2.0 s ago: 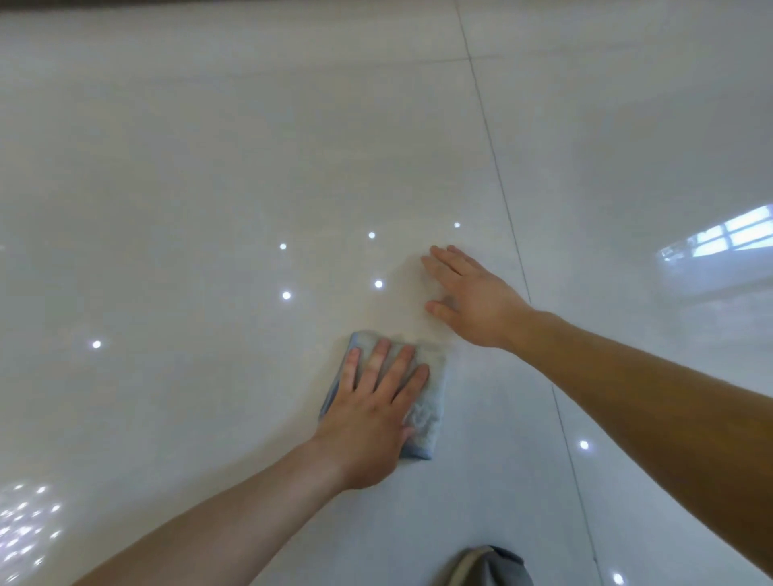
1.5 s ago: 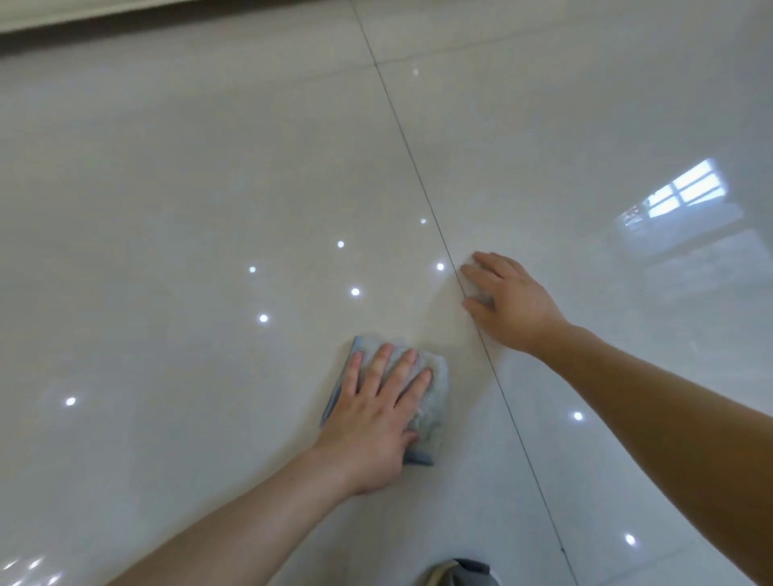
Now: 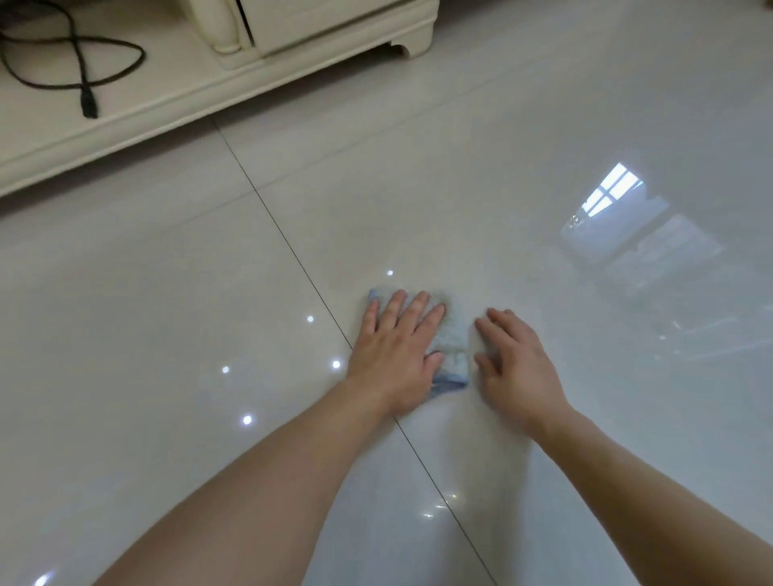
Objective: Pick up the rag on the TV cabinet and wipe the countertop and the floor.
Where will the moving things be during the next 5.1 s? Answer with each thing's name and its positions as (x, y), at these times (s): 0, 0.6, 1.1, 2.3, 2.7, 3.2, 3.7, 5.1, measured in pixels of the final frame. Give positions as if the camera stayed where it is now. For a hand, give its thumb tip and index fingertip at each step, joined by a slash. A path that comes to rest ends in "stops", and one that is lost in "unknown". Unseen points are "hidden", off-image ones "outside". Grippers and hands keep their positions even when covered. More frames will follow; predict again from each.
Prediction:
light blue rag: (417, 342) (377, 277) (333, 236) (194, 228) (188, 276) (213, 333) (207, 390) outside
left hand: (440, 348)/(439, 298) (398, 275)/(392, 234) (353, 233)/(344, 196) (214, 220)/(196, 193) (213, 269)/(189, 235) (240, 330)/(214, 287) (233, 387)/(207, 338) outside
right hand: (482, 356)/(481, 320) (434, 340)/(445, 296) (400, 321)/(411, 278) (347, 292)/(376, 236) (289, 313)/(304, 250) (282, 330)/(293, 273) (264, 334)/(256, 287) outside

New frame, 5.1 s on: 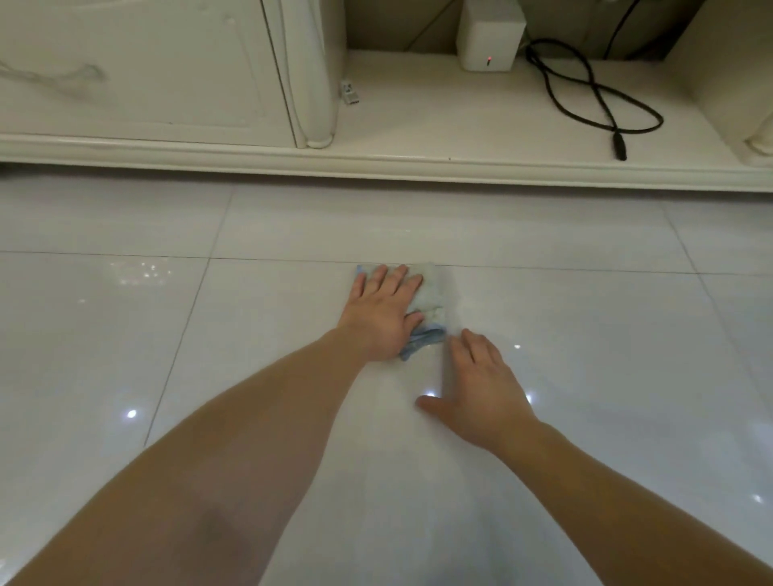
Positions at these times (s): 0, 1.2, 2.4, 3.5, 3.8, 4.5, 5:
light blue rag: (400, 308) (238, 290) (117, 420) (390, 483) (444, 485) (479, 494) (481, 483)
left hand: (419, 308)/(416, 269) (256, 291)/(250, 254) (146, 414)/(112, 380) (429, 497)/(393, 427) (473, 496)/(454, 431) (496, 505)/(488, 443) (490, 485)/(486, 444)
right hand: (417, 391)/(452, 331) (311, 383)/(331, 316) (328, 427)/(338, 357) (550, 489)/(541, 418) (588, 498)/(578, 426) (601, 488)/(594, 424) (597, 474)/(585, 419)

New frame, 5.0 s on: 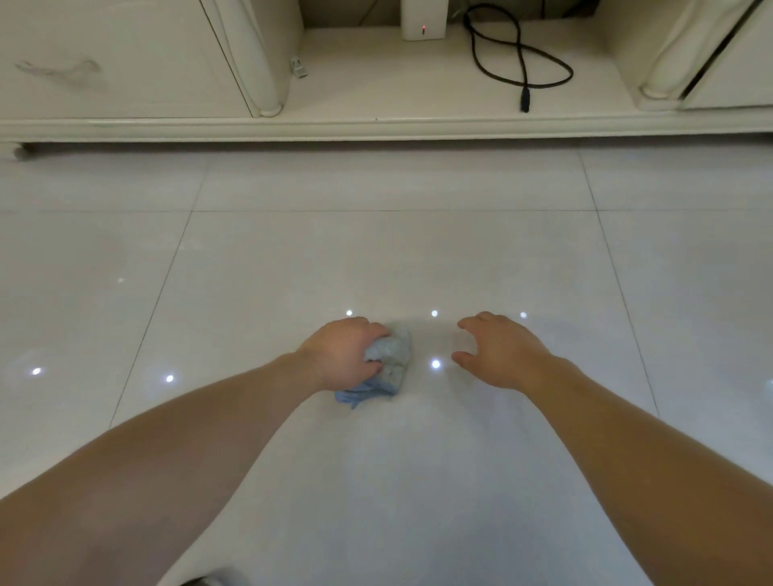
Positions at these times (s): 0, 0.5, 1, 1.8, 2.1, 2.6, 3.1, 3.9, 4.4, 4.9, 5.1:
light blue rag: (376, 362) (345, 338) (244, 262) hidden hidden hidden hidden hidden hidden hidden outside
left hand: (379, 361)/(385, 338) (349, 331)/(351, 321) (238, 240)/(252, 251) unknown
right hand: (453, 349)/(459, 317) (446, 333)/(457, 301) (442, 252)/(457, 216) unknown

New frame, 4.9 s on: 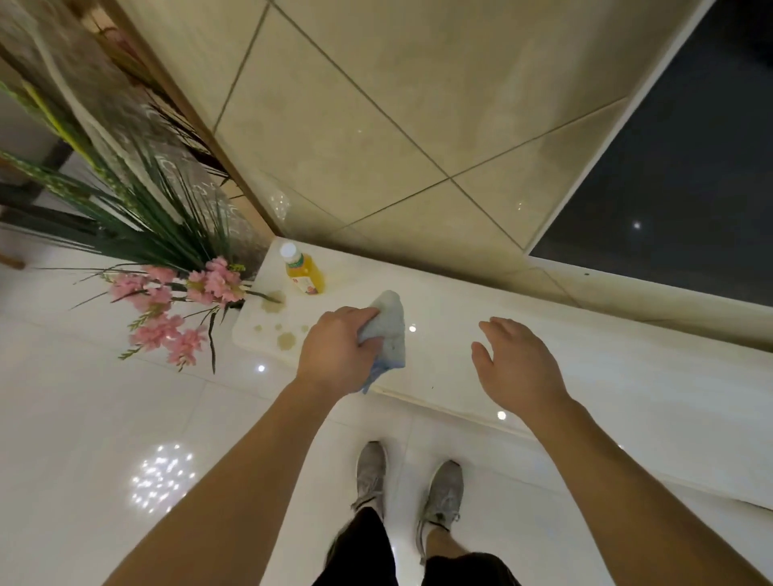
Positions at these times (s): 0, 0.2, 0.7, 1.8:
light blue rag: (380, 338) (376, 323) (379, 319) (383, 337)
left hand: (376, 332)/(380, 323) (370, 319)/(374, 306) (373, 318)/(380, 307) (390, 346)/(396, 326)
right hand: (478, 342)/(484, 321) (460, 331)/(468, 312) (434, 329)/(444, 315) (447, 345)/(452, 338)

